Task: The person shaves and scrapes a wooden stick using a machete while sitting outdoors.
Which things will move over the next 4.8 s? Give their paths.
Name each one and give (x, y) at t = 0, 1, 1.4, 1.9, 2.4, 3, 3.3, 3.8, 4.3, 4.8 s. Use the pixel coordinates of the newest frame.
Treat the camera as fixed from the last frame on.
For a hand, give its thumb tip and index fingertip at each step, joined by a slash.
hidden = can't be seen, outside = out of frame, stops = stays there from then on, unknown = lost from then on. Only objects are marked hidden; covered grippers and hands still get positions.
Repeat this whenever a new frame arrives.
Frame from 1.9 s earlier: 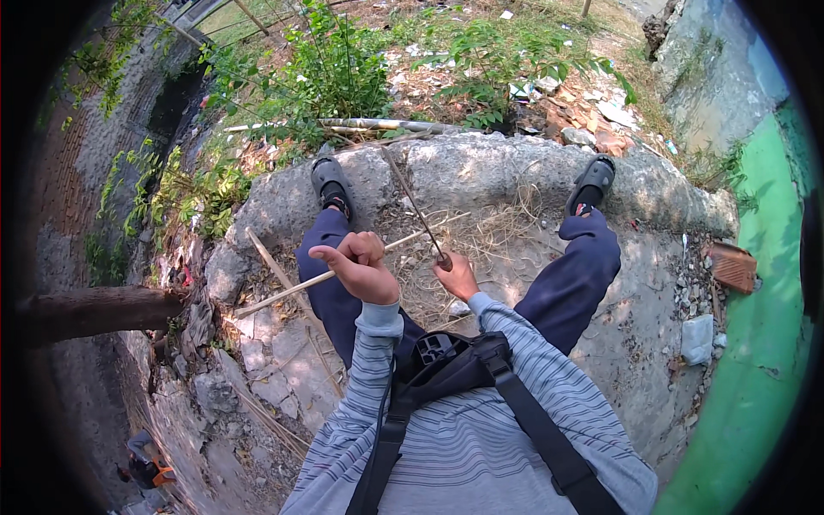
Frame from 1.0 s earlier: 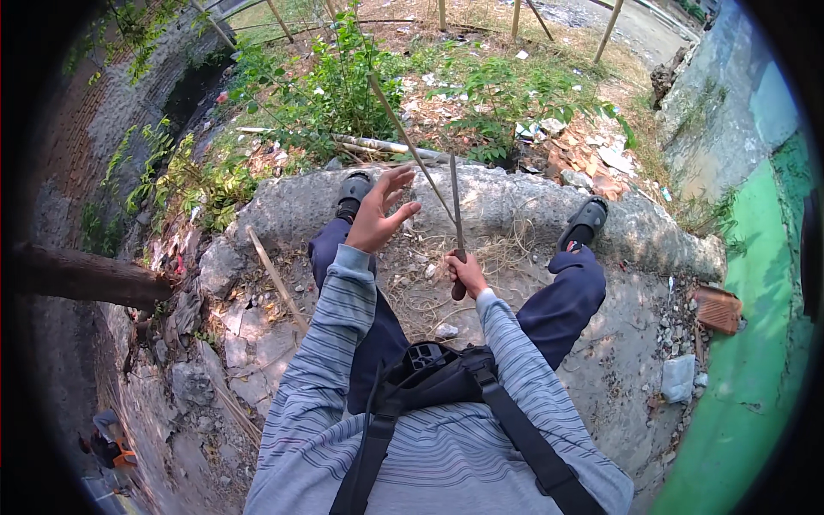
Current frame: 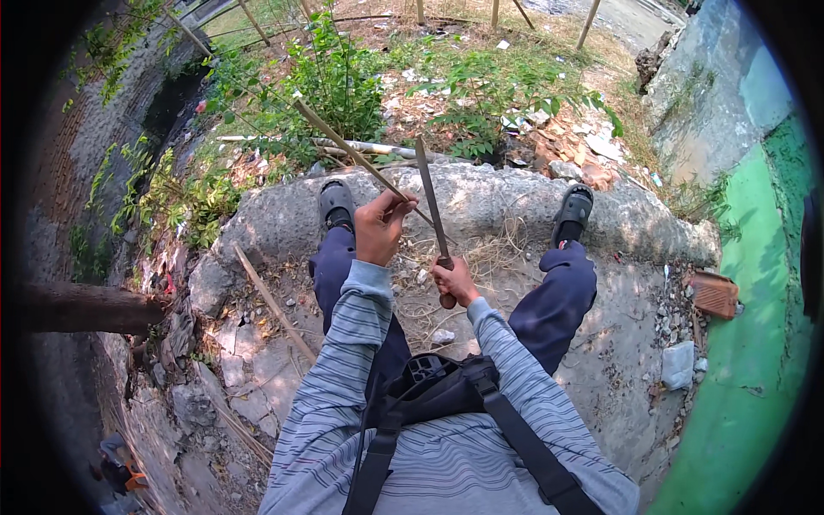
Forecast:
thin bamboo stick: (366, 165) (365, 178) (361, 174) (359, 183) (357, 184) (364, 180) (363, 181) (349, 184) stops
machete with wooden handle: (435, 220) (459, 268) (434, 226) (434, 223) (453, 252) (442, 231) (434, 225) stops
left hand: (410, 205)/(411, 199) (410, 208)/(413, 203) (404, 207)/(409, 200) (405, 212)/(411, 204) (404, 216)/(412, 207) (408, 216)/(418, 206) (407, 217)/(418, 207) (405, 220)/(414, 212) (409, 219)/(416, 215) (403, 223)/(413, 217)
right hand: (430, 266)/(434, 271) (447, 283)/(451, 289) (431, 269)/(434, 275) (431, 267)/(435, 273) (442, 276)/(445, 281) (431, 272)/(433, 274) stops

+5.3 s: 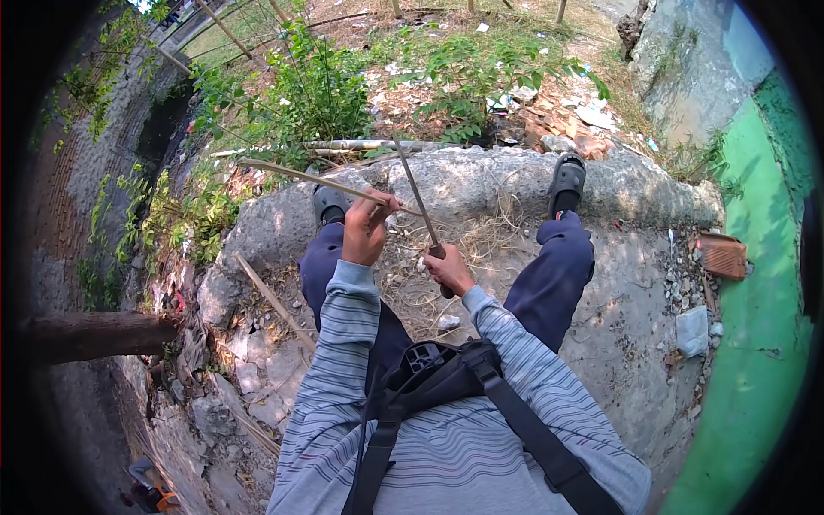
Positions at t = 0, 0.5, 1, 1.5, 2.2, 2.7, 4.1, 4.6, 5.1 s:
thin bamboo stick: (332, 184) (344, 181) (365, 173) (365, 177) (335, 183) (337, 190) (310, 218) (304, 236) (304, 236)
machete with wooden handle: (425, 216) (427, 209) (436, 213) (434, 211) (436, 214) (436, 213) (421, 210) (413, 220) (403, 211)
left hand: (384, 209)/(392, 205) (383, 218)/(395, 199) (390, 216)/(400, 201) (388, 216)/(399, 202) (384, 210)/(396, 200) (383, 214)/(396, 200) (356, 198)/(389, 221) (346, 206)/(380, 231) (348, 205)/(381, 231)

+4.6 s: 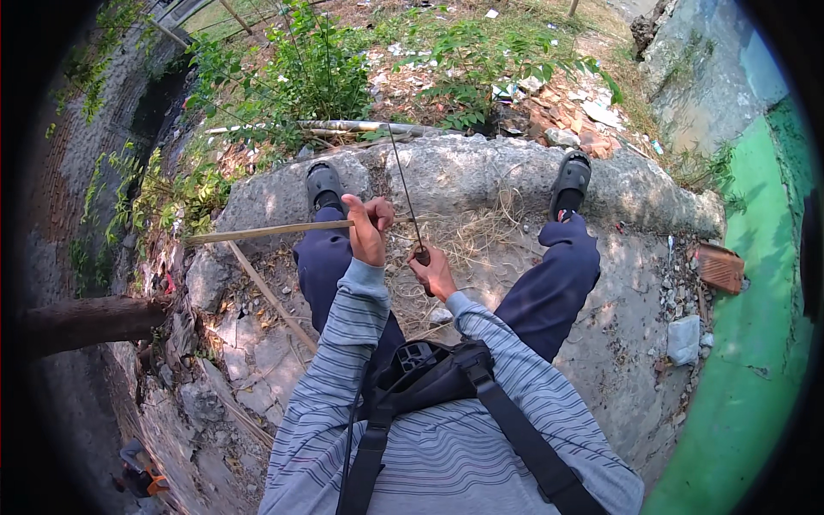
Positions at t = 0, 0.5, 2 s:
left hand: (341, 197)/(376, 225) (343, 197)/(377, 224) (387, 198)/(374, 228)

